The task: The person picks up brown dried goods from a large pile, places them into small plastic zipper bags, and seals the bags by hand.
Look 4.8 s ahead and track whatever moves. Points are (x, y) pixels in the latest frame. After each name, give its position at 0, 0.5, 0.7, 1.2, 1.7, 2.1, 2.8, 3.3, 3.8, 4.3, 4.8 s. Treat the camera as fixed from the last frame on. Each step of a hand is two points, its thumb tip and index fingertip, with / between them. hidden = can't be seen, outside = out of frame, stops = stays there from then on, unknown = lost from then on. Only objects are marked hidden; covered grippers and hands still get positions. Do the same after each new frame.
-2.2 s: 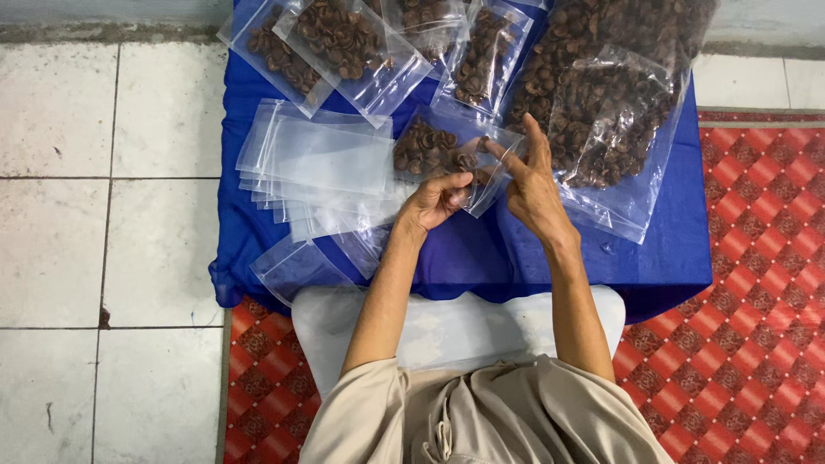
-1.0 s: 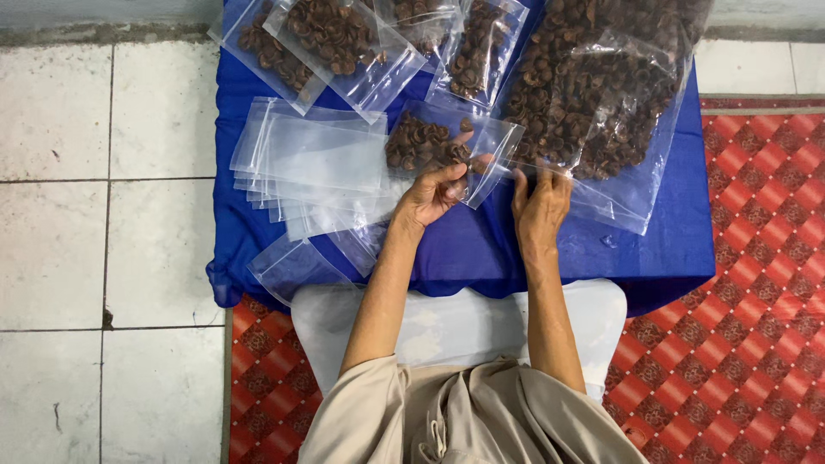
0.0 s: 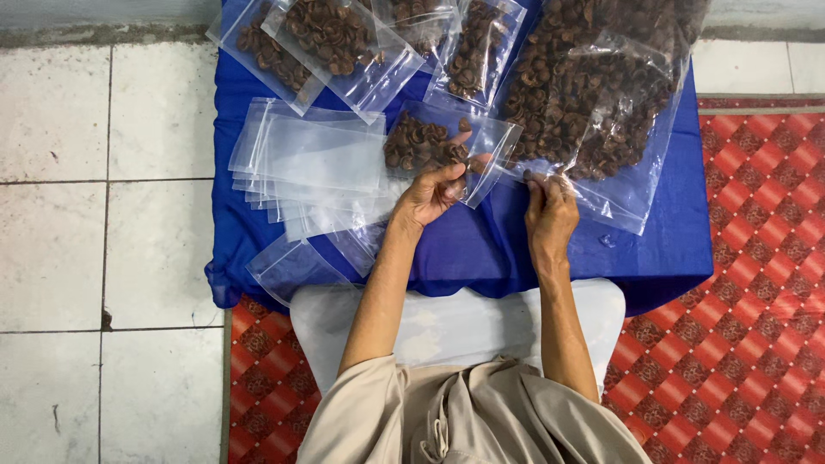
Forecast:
pinch of brown dried pieces: (535, 177) (516, 204) (515, 179) (488, 164) (484, 168) (484, 163) hidden hidden hidden hidden hidden
left hand: (472, 156)/(460, 157) (474, 155)/(462, 156) (475, 157)/(460, 161) (475, 164)/(464, 167) (471, 166)/(461, 169) (473, 164)/(461, 168) (469, 173)/(462, 174) (470, 172)/(462, 174) (469, 167)/(464, 168) stops
right hand: (531, 182)/(531, 179) (523, 209)/(524, 201) (520, 186)/(522, 178) (504, 175)/(503, 171) (514, 177)/(526, 145) (528, 194)/(493, 170) (527, 184)/(497, 148) (528, 189)/(490, 156) (530, 203)/(503, 170) (538, 185)/(562, 159) (533, 165)/(543, 138)

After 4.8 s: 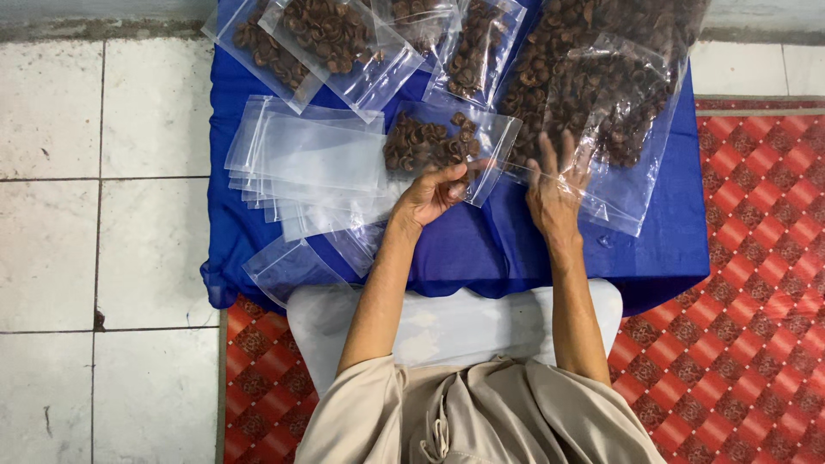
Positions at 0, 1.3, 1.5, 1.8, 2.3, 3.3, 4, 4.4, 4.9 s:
pinch of brown dried pieces: hidden hidden (542, 195) (542, 195) (550, 190) (518, 162) (493, 173) (484, 167) hidden
right hand: (533, 165)/(543, 137) (544, 199)/(562, 174) (558, 200)/(563, 181) (553, 201)/(554, 188) (542, 193)/(547, 187) (515, 170)/(520, 164) (487, 185)/(494, 175) (517, 188)/(520, 169) (546, 208)/(554, 193)

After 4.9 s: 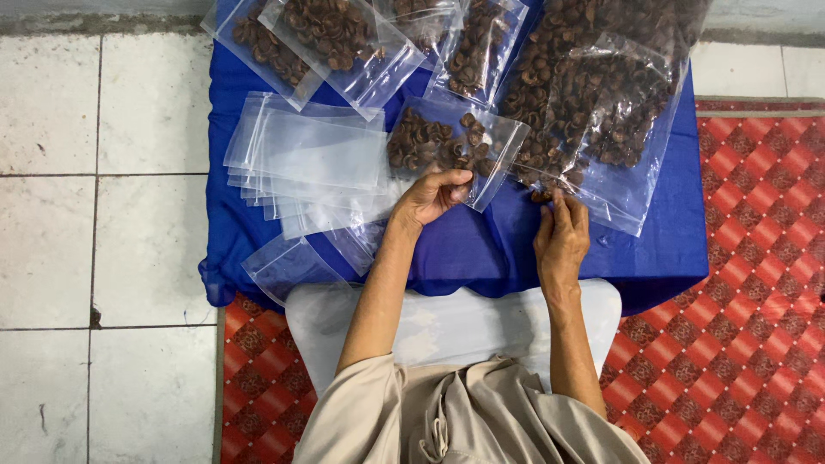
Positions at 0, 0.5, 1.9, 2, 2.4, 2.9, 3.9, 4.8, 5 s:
pinch of brown dried pieces: (540, 196) (543, 190) (528, 202) (530, 193) (520, 167) (515, 167) hidden hidden hidden
right hand: (546, 208)/(554, 193) (541, 202)/(543, 198) (530, 210)/(531, 205) (529, 205)/(531, 199) (516, 180)/(519, 169) (513, 180)/(514, 169) (514, 198)/(495, 146) (556, 212)/(559, 184) (561, 200)/(564, 169)

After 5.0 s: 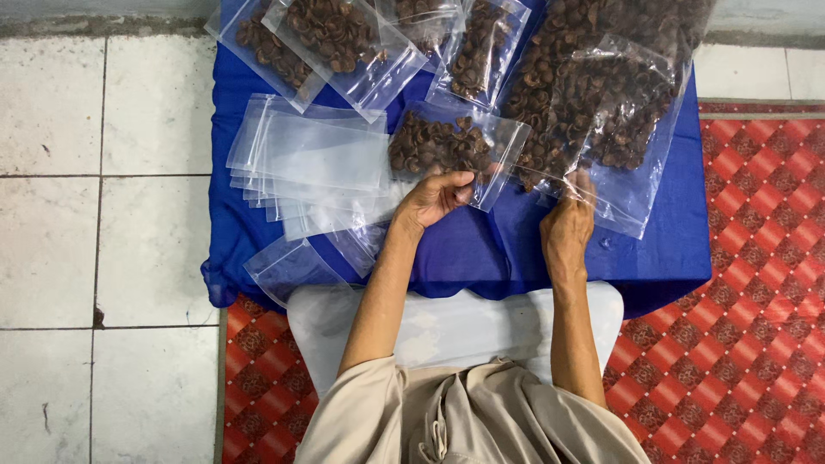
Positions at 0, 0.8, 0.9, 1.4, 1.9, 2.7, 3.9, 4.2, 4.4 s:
pinch of brown dried pieces: hidden hidden hidden (537, 191) (537, 191) (532, 185) (515, 166) (499, 149) hidden
right hand: (563, 202)/(566, 171) (526, 196)/(535, 183) (524, 192)/(531, 183) (534, 212)/(533, 207) (536, 207)/(542, 201) (522, 196)/(529, 183) (514, 177)/(518, 166) (520, 163)/(527, 152) (538, 186)/(542, 180)

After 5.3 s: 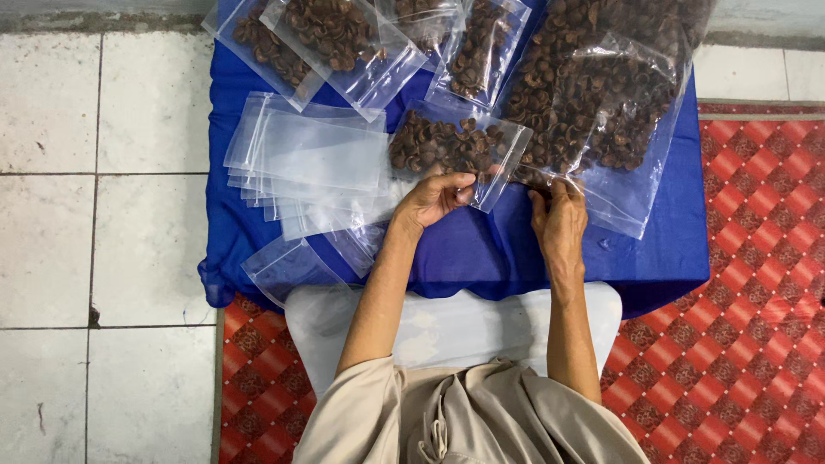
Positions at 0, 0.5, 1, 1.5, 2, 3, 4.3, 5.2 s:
pinch of brown dried pieces: (541, 186) (542, 194) (526, 205) (525, 170) (522, 171) hidden hidden hidden
left hand: (482, 175)/(476, 170) (483, 174)/(478, 168) (484, 173)/(479, 169) (479, 180)/(474, 179) (478, 182)/(471, 181) (476, 183)/(472, 182) (470, 171)/(481, 162) (476, 171)/(479, 150)
right hand: (531, 193)/(545, 183) (532, 195)/(539, 188) (523, 209)/(527, 202) (527, 179)/(529, 171) (516, 181)/(524, 169) (530, 168)/(531, 156) (516, 152)/(515, 154) (508, 170)/(507, 169)

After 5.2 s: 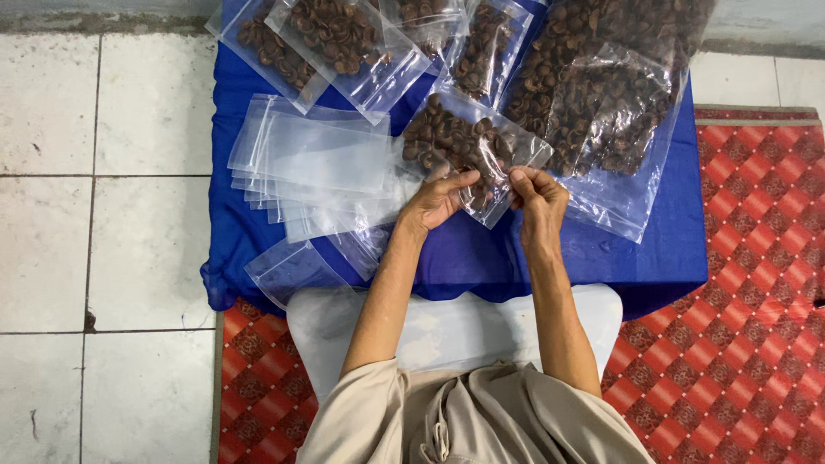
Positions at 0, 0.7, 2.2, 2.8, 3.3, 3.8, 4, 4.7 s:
small zipper bag of brown dried goods: (473, 151) (470, 139) (505, 37) (493, 19) (493, 19) (493, 19) (493, 19) hidden
bunch of empty zipper bags: (309, 155) (309, 155) (309, 155) (309, 155) (311, 156) (313, 134) (357, 84) (501, 87)
left hand: (482, 174)/(484, 153) (481, 168)/(484, 155) (437, 142)/(463, 127) (450, 148)/(463, 147) (459, 156)/(473, 138) (461, 160)/(476, 142) (464, 167)/(471, 160) (409, 199)/(409, 184)
right hand: (513, 173)/(511, 172) (479, 206)/(479, 205) (536, 95)/(542, 78) (455, 138)/(444, 123) (354, 216)/(341, 168) (384, 170)/(374, 159) (427, 135)/(421, 122) (462, 153)/(460, 151)

